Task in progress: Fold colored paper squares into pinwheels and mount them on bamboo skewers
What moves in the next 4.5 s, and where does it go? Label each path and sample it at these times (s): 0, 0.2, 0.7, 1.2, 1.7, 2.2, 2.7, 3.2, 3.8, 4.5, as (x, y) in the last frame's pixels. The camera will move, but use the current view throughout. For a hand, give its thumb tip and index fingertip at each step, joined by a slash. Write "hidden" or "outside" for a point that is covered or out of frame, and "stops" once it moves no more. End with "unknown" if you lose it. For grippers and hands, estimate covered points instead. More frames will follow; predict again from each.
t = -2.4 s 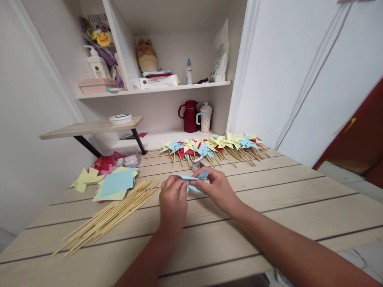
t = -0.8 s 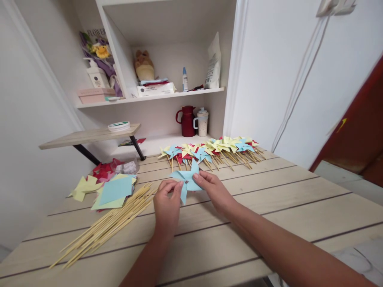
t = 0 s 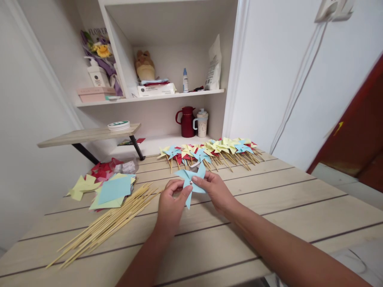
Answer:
light blue paper pinwheel: (191, 181) (190, 183) (190, 183) (189, 183) (190, 184) (192, 185) (194, 196) (199, 202) (189, 180) (186, 181)
left hand: (189, 186)/(189, 184) (188, 186)/(187, 187) (187, 185)/(185, 188) (185, 185)/(184, 188) (185, 186)/(187, 188) (185, 186)/(185, 186) (182, 193)/(190, 192) (184, 196)/(194, 192) (186, 185)/(186, 187) (184, 184)/(184, 185)
right hand: (193, 179)/(191, 181) (192, 180)/(190, 183) (193, 180)/(194, 181) (193, 182)/(192, 180) (191, 186)/(194, 185) (193, 185)/(195, 183) (197, 189)/(196, 188) (201, 189)/(196, 193) (192, 185)/(196, 163) (204, 168)/(200, 165)

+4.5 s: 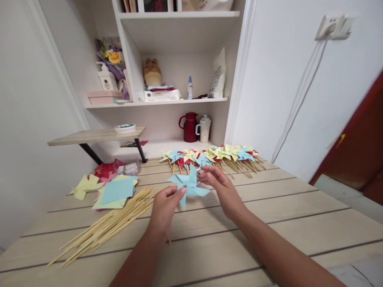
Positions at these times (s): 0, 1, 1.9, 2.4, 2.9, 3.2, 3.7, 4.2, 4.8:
light blue paper pinwheel: (189, 185) (191, 187) (196, 189) (204, 179) (202, 183) (200, 185) (204, 179) (210, 173) (211, 170)
bamboo skewer: (170, 242) (170, 242) (170, 242) (170, 242) (170, 242) (167, 225) (182, 208) (207, 224) (207, 224)
left hand: (187, 188)/(186, 189) (190, 192)/(188, 195) (184, 188)/(187, 189) (162, 189)/(165, 192) (161, 215)/(159, 222) (163, 218)/(168, 219) (179, 209)/(179, 213) (194, 210)/(190, 208) (196, 211)/(193, 214)
right hand: (206, 173)/(203, 170) (196, 187)/(195, 179) (197, 189)/(199, 189) (205, 179)/(207, 180) (202, 183)/(205, 185) (201, 185)/(201, 185) (205, 178)/(205, 177) (210, 171)/(211, 170) (212, 169)/(213, 169)

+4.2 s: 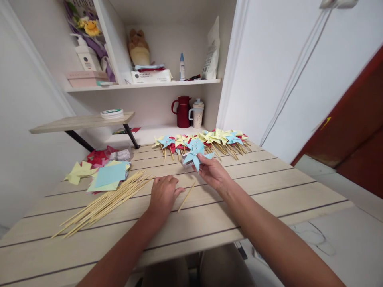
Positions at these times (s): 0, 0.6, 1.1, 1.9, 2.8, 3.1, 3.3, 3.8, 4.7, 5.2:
light blue paper pinwheel: (196, 156) (198, 153) (199, 153) (193, 158) (193, 157) (195, 157) (191, 174) (186, 186) (184, 190) (182, 193)
bamboo skewer: (187, 197) (187, 197) (183, 188) (179, 183) (183, 185) (161, 173) (151, 167) (168, 184) stops
left hand: (182, 189)/(178, 188) (184, 190)/(181, 193) (178, 191)/(179, 194) (174, 185)/(177, 186) (183, 188)/(188, 193) (165, 175)/(170, 179) (154, 172)/(159, 171) (171, 191)/(177, 196) (164, 191)/(175, 183) (165, 192)/(175, 184)
right hand: (196, 154)/(197, 154) (198, 152)/(199, 152) (199, 152)/(201, 152) (195, 157)/(194, 157) (195, 155)/(194, 156) (197, 155)/(197, 158) (192, 171)/(189, 172) (192, 180)/(184, 178) (190, 185)/(183, 186) (190, 188)/(183, 188)

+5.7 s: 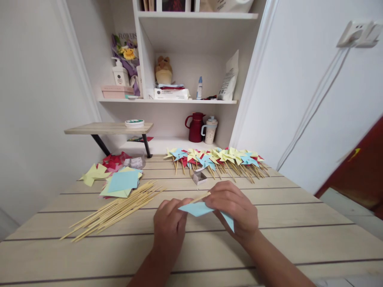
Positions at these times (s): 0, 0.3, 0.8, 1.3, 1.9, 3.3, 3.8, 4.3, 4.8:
left hand: (183, 207)/(194, 202) (182, 207)/(194, 203) (182, 206)/(193, 200) (184, 207)/(194, 202) (186, 209)/(193, 213) (180, 208)/(189, 202) stops
right hand: (211, 206)/(205, 205) (211, 207)/(206, 205) (213, 207)/(207, 206) (214, 206)/(207, 206) (213, 206)/(208, 203) (207, 206)/(207, 193) (206, 206)/(204, 200) (211, 204)/(203, 204) (210, 207)/(200, 206)

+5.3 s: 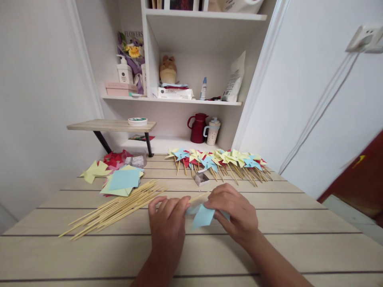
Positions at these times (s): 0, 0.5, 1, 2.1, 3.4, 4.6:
light blue paper pinwheel: (205, 214) (205, 213) (203, 213) (203, 213) (203, 215) (195, 202)
bamboo skewer: (191, 202) (191, 201) (193, 203) (193, 203) (194, 203) (174, 183)
left hand: (184, 205)/(191, 200) (182, 207)/(192, 201) (186, 208)/(193, 203) (182, 209)/(192, 203) (188, 209)/(194, 203) (173, 188)/(180, 189)
right hand: (212, 210)/(205, 208) (212, 208)/(205, 206) (211, 208)/(204, 206) (211, 207)/(204, 206) (212, 210)/(205, 209) (195, 196)/(199, 196)

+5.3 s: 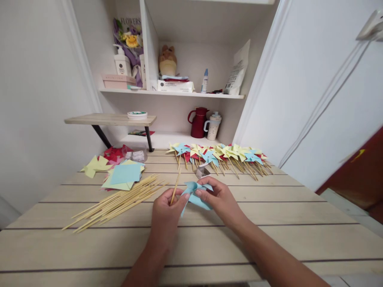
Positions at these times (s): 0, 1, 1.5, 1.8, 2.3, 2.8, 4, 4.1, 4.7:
light blue paper pinwheel: (195, 195) (192, 192) (194, 190) (199, 186) (199, 181) (196, 183) stops
right hand: (195, 192)/(197, 189) (191, 198)/(193, 178) (196, 189)/(197, 182) (201, 186)/(201, 179) (203, 182)/(202, 174) (205, 181)/(203, 181) (203, 184)/(200, 179) (205, 184)/(202, 180) (202, 189)/(199, 185)

